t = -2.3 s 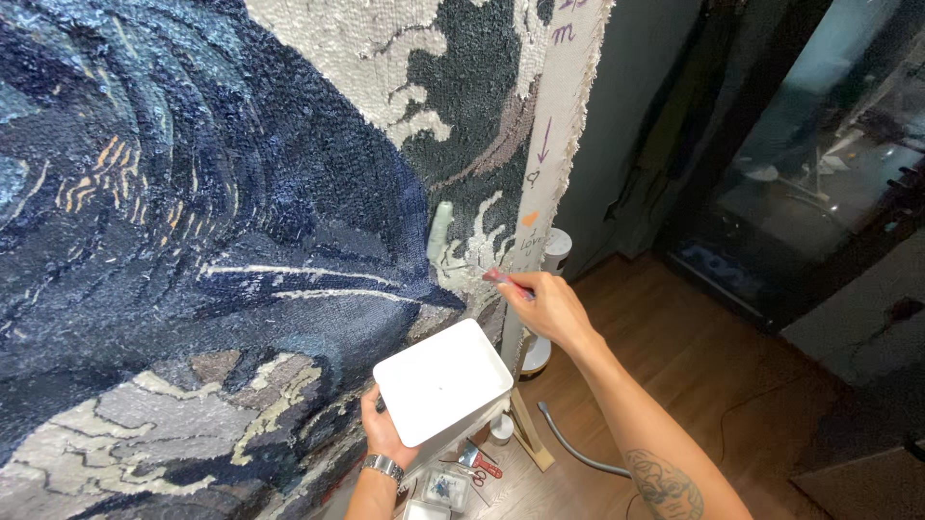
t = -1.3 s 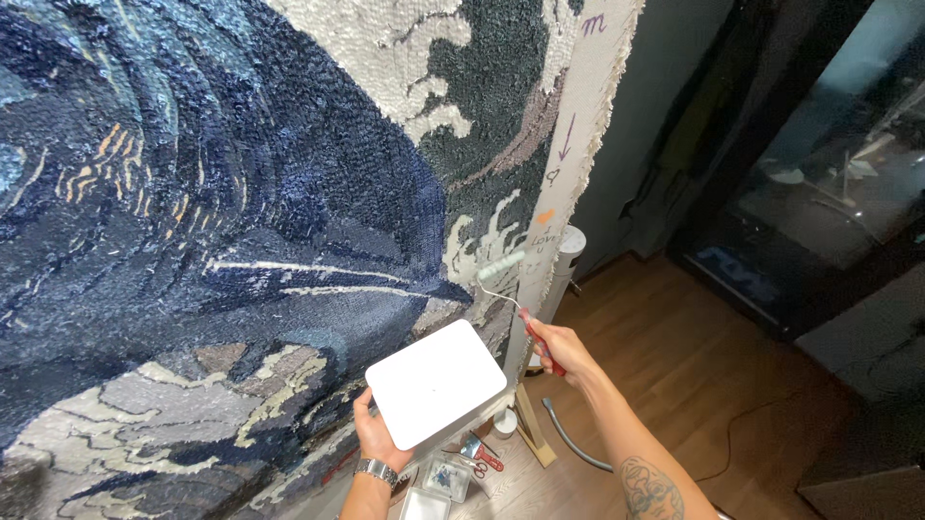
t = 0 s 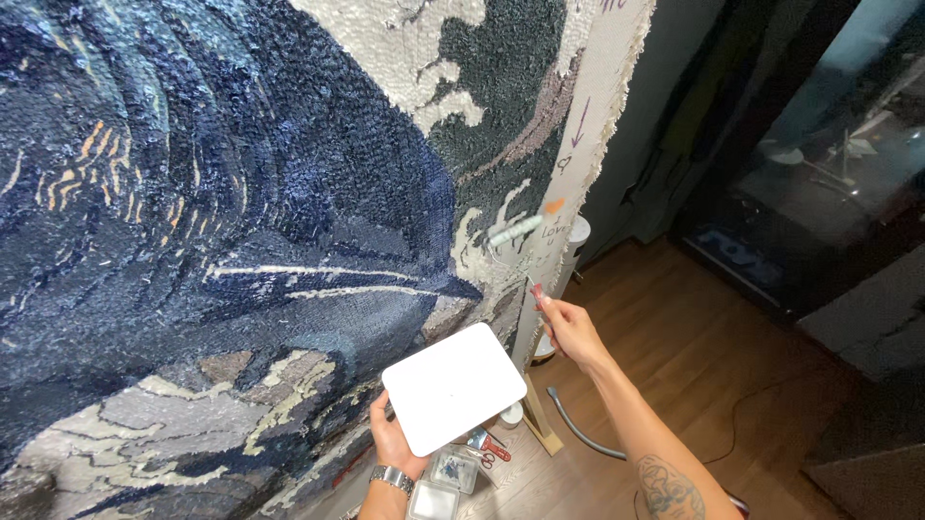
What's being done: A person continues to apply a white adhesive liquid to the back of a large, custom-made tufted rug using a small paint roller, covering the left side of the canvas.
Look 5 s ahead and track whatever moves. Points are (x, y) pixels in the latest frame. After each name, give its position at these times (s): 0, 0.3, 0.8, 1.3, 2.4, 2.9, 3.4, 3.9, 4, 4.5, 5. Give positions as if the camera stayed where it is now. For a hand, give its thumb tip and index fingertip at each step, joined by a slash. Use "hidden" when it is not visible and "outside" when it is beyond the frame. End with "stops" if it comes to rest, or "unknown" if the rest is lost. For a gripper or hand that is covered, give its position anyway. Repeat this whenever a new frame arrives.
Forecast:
white plastic tray: (454, 389) (454, 388) (464, 399) (473, 399) (475, 394) (465, 391) (467, 396) (466, 402) (462, 403) stops
small paint roller with red handle: (526, 277) (528, 300) (526, 306) (534, 253) (526, 265) (523, 284) (533, 256) (536, 243) (530, 256) (537, 240) (534, 257)
left hand: (384, 391)/(425, 383) (385, 387)/(426, 381) (398, 395)/(414, 384) (409, 394)/(437, 389) (412, 392)/(442, 378) (401, 390)/(429, 373) (401, 396)/(434, 376) (399, 402)/(431, 381) (395, 404)/(428, 382) stops
right hand: (544, 296)/(532, 315) (540, 322)/(543, 322) (538, 335)/(537, 318) (546, 289)/(552, 267) (536, 293)/(533, 273) (532, 313)/(532, 293) (540, 284)/(534, 266) (546, 273)/(539, 257) (535, 283)/(532, 263) (545, 268)/(534, 258) (541, 281)/(533, 280)

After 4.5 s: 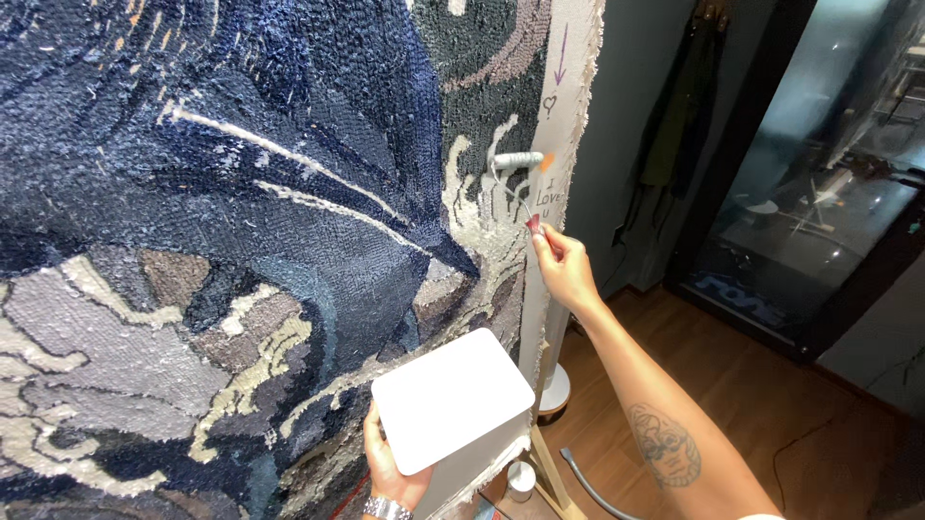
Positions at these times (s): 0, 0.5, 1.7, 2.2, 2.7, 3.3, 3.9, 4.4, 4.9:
white plastic tray: (452, 400) (455, 404) (446, 414) (436, 413) (439, 412) (434, 416) (413, 419) (413, 419) (403, 426)
small paint roller with red handle: (526, 209) (525, 227) (511, 246) (509, 260) (456, 229) (460, 246) (515, 280) (440, 265) (452, 275)
left hand: (374, 402)/(410, 381) (377, 406)/(414, 384) (368, 417)/(405, 397) (358, 418)/(395, 397) (364, 415)/(395, 395) (356, 422)/(394, 399) (333, 430)/(371, 404) (334, 431)/(372, 407) (319, 447)/(366, 414)
right hand: (537, 237)/(525, 231) (534, 251)/(527, 255) (537, 268)/(528, 245) (533, 283)/(527, 261) (486, 256)/(479, 227) (489, 271)/(480, 244) (540, 302)/(533, 282) (473, 284)/(461, 260) (482, 283)/(468, 271)

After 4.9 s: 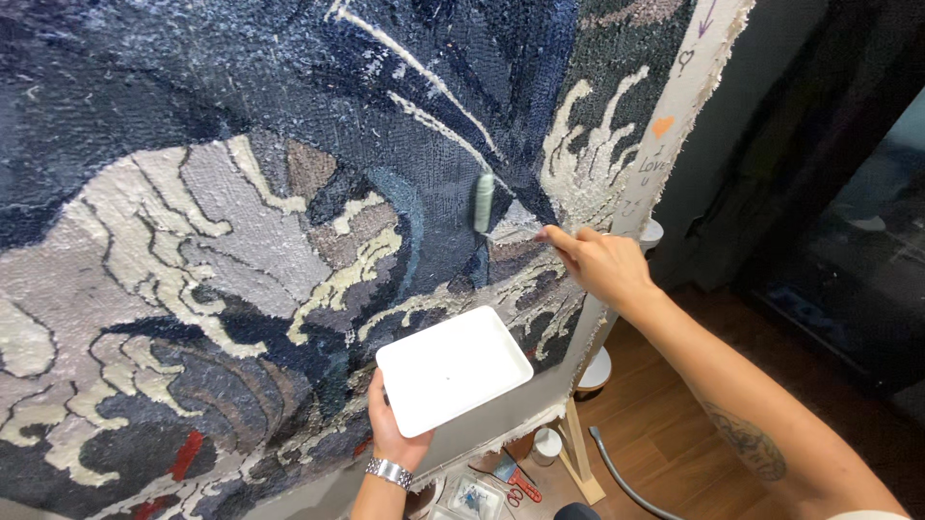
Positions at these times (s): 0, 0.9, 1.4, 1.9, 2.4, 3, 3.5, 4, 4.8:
white plastic tray: (454, 370) (439, 372) (427, 369) (389, 373) (382, 377) (403, 372) (389, 378) (375, 380) (413, 375)
small paint roller with red handle: (526, 235) (516, 240) (416, 262) (493, 246) (400, 258) (522, 244) (369, 270) (440, 252) (595, 223)
left hand: (377, 370)/(421, 351) (361, 376)/(403, 355) (349, 378)/(386, 356) (308, 379)/(350, 359) (299, 386)/(342, 367) (323, 380)/(365, 356) (310, 390)/(351, 367) (292, 396)/(335, 366) (338, 378)/(378, 359)
right hand: (556, 248)/(543, 234) (548, 261)/(539, 239) (452, 277)/(437, 259) (528, 269)/(516, 249) (436, 278)/(422, 257) (548, 266)/(546, 246) (400, 283)/(387, 270) (471, 268)/(463, 255) (616, 240)/(618, 223)

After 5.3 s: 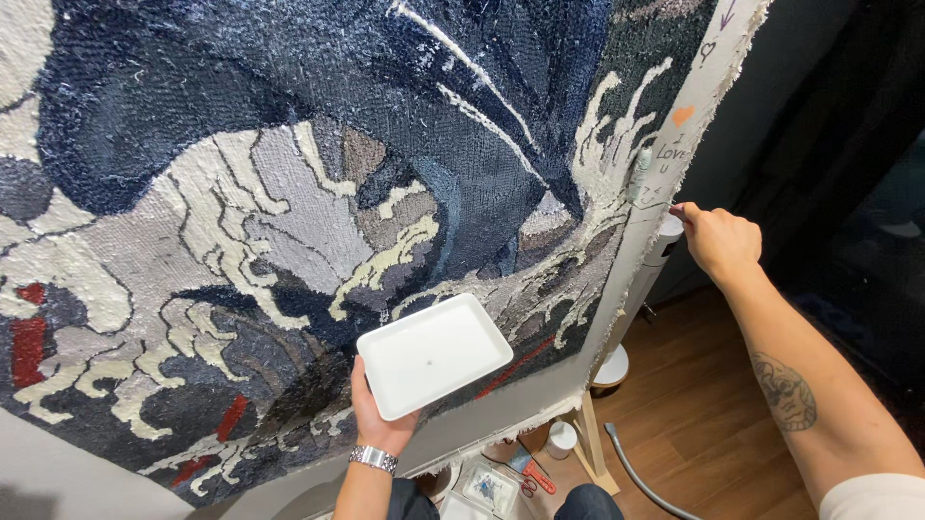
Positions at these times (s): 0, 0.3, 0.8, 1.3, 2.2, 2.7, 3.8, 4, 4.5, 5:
white plastic tray: (434, 357) (434, 354) (410, 355) (363, 371) (272, 403) (226, 438) (252, 456) (261, 449) (294, 424) (321, 415)
small paint roller with red handle: (662, 205) (640, 208) (563, 216) (445, 244) (285, 275) (186, 309) (278, 380) (297, 370) (340, 367) (354, 368)
left hand: (361, 356)/(398, 339) (361, 353)/(398, 336) (334, 359)/(372, 338) (280, 388)/(321, 357) (172, 434)/(224, 401) (114, 485)/(174, 439) (141, 503)/(202, 458) (151, 493)/(214, 448) (194, 465)/(248, 426) (227, 452)/(276, 412)
right hand: (686, 219)/(676, 212) (658, 223)/(656, 216) (600, 229)/(588, 217) (474, 258)/(467, 243) (322, 289)/(311, 273) (233, 315)/(218, 302) (329, 391)/(347, 388) (345, 385)/(364, 388) (381, 370)/(378, 371) (404, 368)/(399, 357)

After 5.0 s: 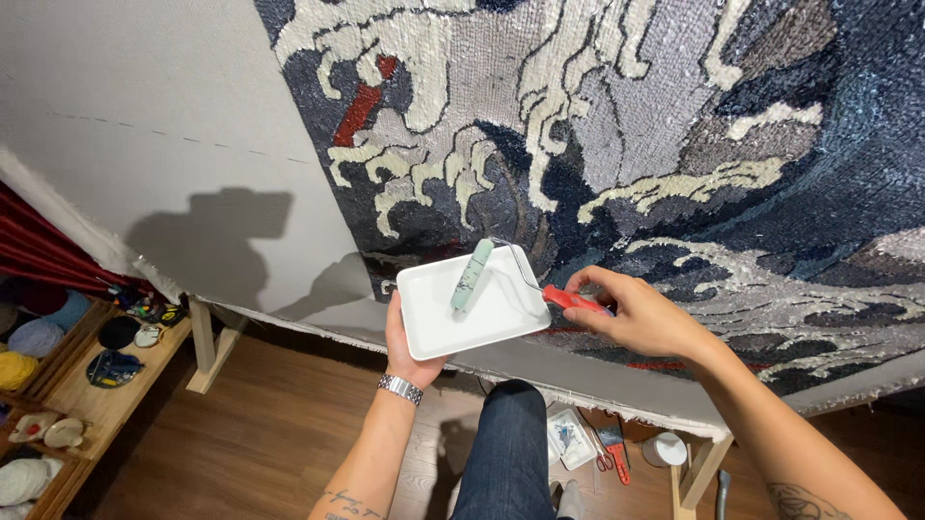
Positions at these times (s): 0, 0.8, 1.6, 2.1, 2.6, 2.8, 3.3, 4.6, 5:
white plastic tray: (473, 302) (477, 307) (446, 310) (428, 297) (400, 292) (397, 295) (396, 303) (387, 314) (394, 315)
small paint roller with red handle: (526, 282) (514, 292) (489, 293) (471, 283) (443, 278) (429, 260) (408, 198) (424, 189) (449, 199)
left hand: (396, 286)/(439, 276) (397, 287)/(439, 276) (367, 294)/(411, 283) (352, 287)/(393, 275) (326, 283)/(366, 270) (324, 290)/(363, 277) (323, 299)/(365, 288) (312, 311)/(356, 297) (318, 313)/(362, 299)
right hand: (573, 311)/(571, 297) (556, 308)/(554, 298) (529, 310)/(532, 327) (513, 305)/(516, 323) (473, 316)/(470, 308) (456, 286)/(452, 291) (433, 214)/(451, 240) (449, 201)/(455, 226) (478, 212)/(481, 237)

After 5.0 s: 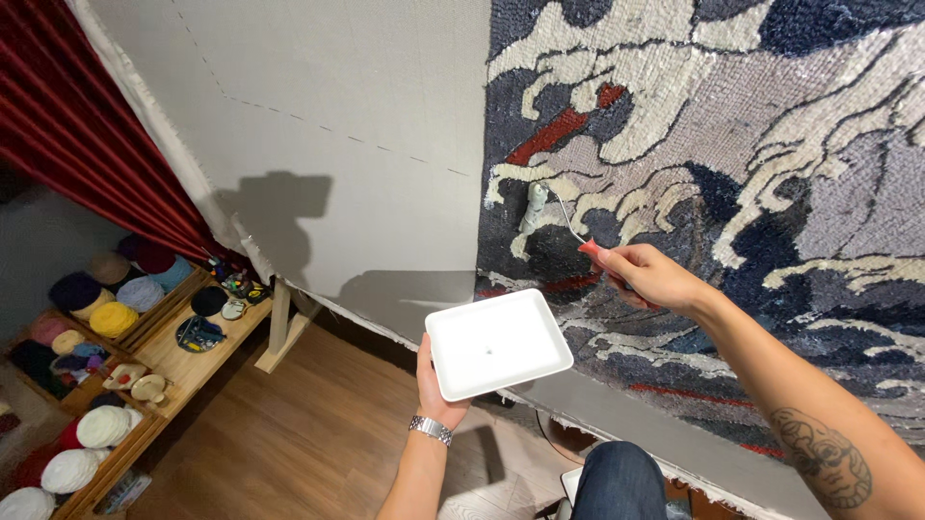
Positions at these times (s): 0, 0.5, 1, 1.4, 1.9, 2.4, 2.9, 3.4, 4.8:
white plastic tray: (499, 344) (504, 347) (505, 350) (504, 351) (492, 351) (491, 354) (470, 357) (449, 354) (401, 367)
small paint roller with red handle: (574, 234) (622, 247) (664, 273) (609, 249) (565, 229) (583, 247) (573, 270) (532, 206) (515, 245)
left hand: (425, 328)/(465, 320) (432, 329)/(471, 322) (436, 334)/(473, 323) (432, 335)/(471, 325) (419, 335)/(458, 325) (420, 337)/(458, 328) (398, 346)/(434, 332) (376, 348)/(412, 331) (329, 365)/(366, 346)
right hand: (604, 252)/(601, 278) (649, 266)/(647, 294) (695, 299)/(703, 331) (631, 267)/(636, 299) (583, 247)/(590, 279) (595, 273)/(592, 306) (579, 300)/(572, 334) (537, 237)/(523, 266) (514, 275)/(492, 294)

